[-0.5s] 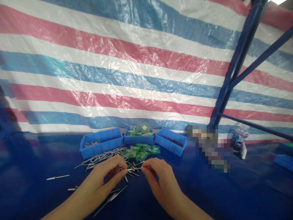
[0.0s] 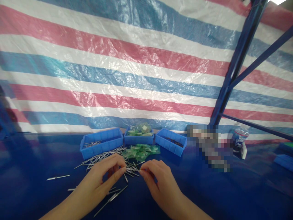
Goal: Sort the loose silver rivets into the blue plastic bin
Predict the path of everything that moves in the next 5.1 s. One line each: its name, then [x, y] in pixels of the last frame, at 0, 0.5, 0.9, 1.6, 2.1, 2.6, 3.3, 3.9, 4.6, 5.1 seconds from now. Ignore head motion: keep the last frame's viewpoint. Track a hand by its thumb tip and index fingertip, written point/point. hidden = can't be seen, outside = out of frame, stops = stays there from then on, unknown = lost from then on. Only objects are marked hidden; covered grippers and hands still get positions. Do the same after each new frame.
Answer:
silver rivet: [133, 170] [132, 170] [131, 170] [129, 171] [122, 161] [94, 140] [97, 143] hidden hidden hidden
small dark rivet: hidden hidden hidden hidden hidden hidden hidden hidden [142, 173] [137, 178]
left hand: [126, 169]/[124, 175] [125, 167]/[122, 175] [125, 166]/[121, 178] [125, 164]/[119, 180] [121, 158]/[113, 172] [90, 140]/[90, 140] [95, 142]/[94, 142] [99, 144]/[99, 145] [121, 165]/[123, 166] [128, 187]/[133, 186]
right hand: [141, 171]/[139, 176] [140, 172]/[139, 177] [140, 172]/[139, 178] [137, 178]/[137, 185] [138, 176]/[135, 176] [132, 189]/[131, 191] [153, 166]/[149, 163] [143, 172]/[139, 168] [144, 174]/[143, 173] [140, 182]/[138, 179]

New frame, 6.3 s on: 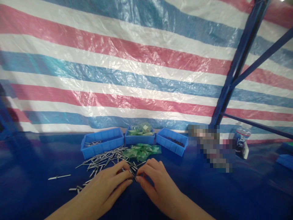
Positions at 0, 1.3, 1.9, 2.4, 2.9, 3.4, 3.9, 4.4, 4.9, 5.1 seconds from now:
small dark rivet: [135, 178] [176, 137] hidden hidden hidden hidden hidden hidden hidden hidden
silver rivet: hidden hidden hidden hidden hidden [132, 172] [135, 177] [136, 173] stops
left hand: [130, 178]/[133, 185] [128, 176]/[134, 169] [122, 171]/[126, 170] [119, 168]/[128, 165] [120, 166]/[122, 170] [127, 170]/[127, 175] [131, 176]/[132, 181] [131, 176]/[130, 176] [129, 172]/[128, 176] [130, 174]/[129, 177]
right hand: [137, 178]/[135, 179] [178, 137]/[177, 142] [163, 146]/[163, 149] [151, 167]/[150, 168] [149, 169]/[148, 172] [142, 178]/[141, 173] [139, 178]/[139, 178] [143, 171]/[142, 175] stops

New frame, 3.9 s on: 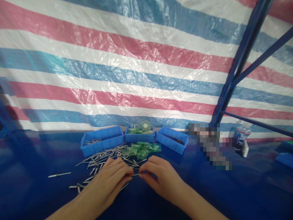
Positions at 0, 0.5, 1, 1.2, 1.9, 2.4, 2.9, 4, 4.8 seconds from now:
silver rivet: [136, 175] [136, 171] [136, 169] [136, 170] [135, 169] [137, 170] [135, 170] stops
left hand: [131, 174]/[132, 179] [131, 174]/[130, 174] [129, 170]/[128, 174] [130, 171]/[129, 175] [128, 171]/[130, 173] [129, 174]/[131, 177] [128, 172]/[130, 175] [129, 173]/[130, 174] [128, 170]/[128, 174]
right hand: [139, 176]/[139, 176] [143, 169]/[142, 173] [142, 169]/[141, 172] [144, 167]/[143, 171] [144, 168]/[144, 172] [145, 165]/[145, 170] [144, 168]/[144, 173] [145, 166]/[144, 171] [140, 172]/[141, 173]

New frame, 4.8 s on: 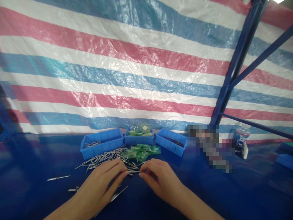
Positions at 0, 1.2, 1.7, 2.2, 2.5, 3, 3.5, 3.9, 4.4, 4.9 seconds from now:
silver rivet: [133, 172] [134, 171] [133, 169] [100, 137] [97, 142] [98, 142] [97, 143] hidden hidden hidden
left hand: [127, 172]/[127, 177] [127, 172]/[129, 179] [127, 172]/[128, 180] [96, 138]/[95, 143] [93, 140]/[92, 144] [95, 142]/[92, 147] [94, 141]/[91, 143] [107, 161]/[110, 165] [110, 158]/[114, 156] [114, 160]/[113, 162]
right hand: [139, 175]/[140, 176] [141, 171]/[142, 176] [142, 169]/[140, 167] [144, 173]/[139, 166] [144, 176]/[139, 169] [143, 177]/[139, 173] [143, 178]/[139, 175] [143, 179]/[139, 177] [143, 179]/[139, 179] [143, 179]/[140, 180]

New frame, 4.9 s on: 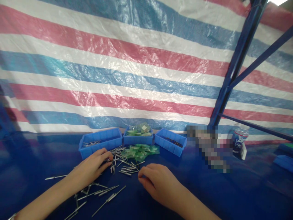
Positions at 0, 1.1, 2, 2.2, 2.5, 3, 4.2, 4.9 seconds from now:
silver rivet: hidden hidden [111, 157] [109, 153] [130, 168] [132, 176] [133, 168] [133, 168]
left hand: [112, 160]/[111, 162] [112, 160]/[110, 165] [108, 157]/[107, 161] [109, 152]/[107, 157] [123, 167]/[123, 171] [130, 177]/[132, 175] [125, 168]/[125, 171] [123, 168]/[124, 173]
right hand: [140, 179]/[138, 180] [140, 180]/[137, 181] [140, 181]/[137, 182] [140, 180]/[138, 181] [139, 177]/[136, 175] [136, 176]/[132, 178] [141, 167]/[139, 169] [140, 168]/[139, 169]

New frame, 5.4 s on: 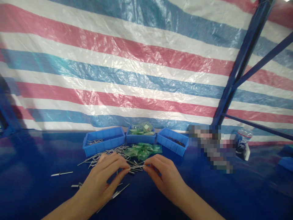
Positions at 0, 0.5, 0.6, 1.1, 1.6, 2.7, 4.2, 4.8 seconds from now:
right hand: [143, 166]/[142, 169] [144, 166]/[143, 168] [144, 166]/[143, 169] [144, 166]/[143, 168] [143, 167]/[143, 168] [143, 167]/[143, 169] [143, 168]/[144, 173] [142, 171]/[143, 175]

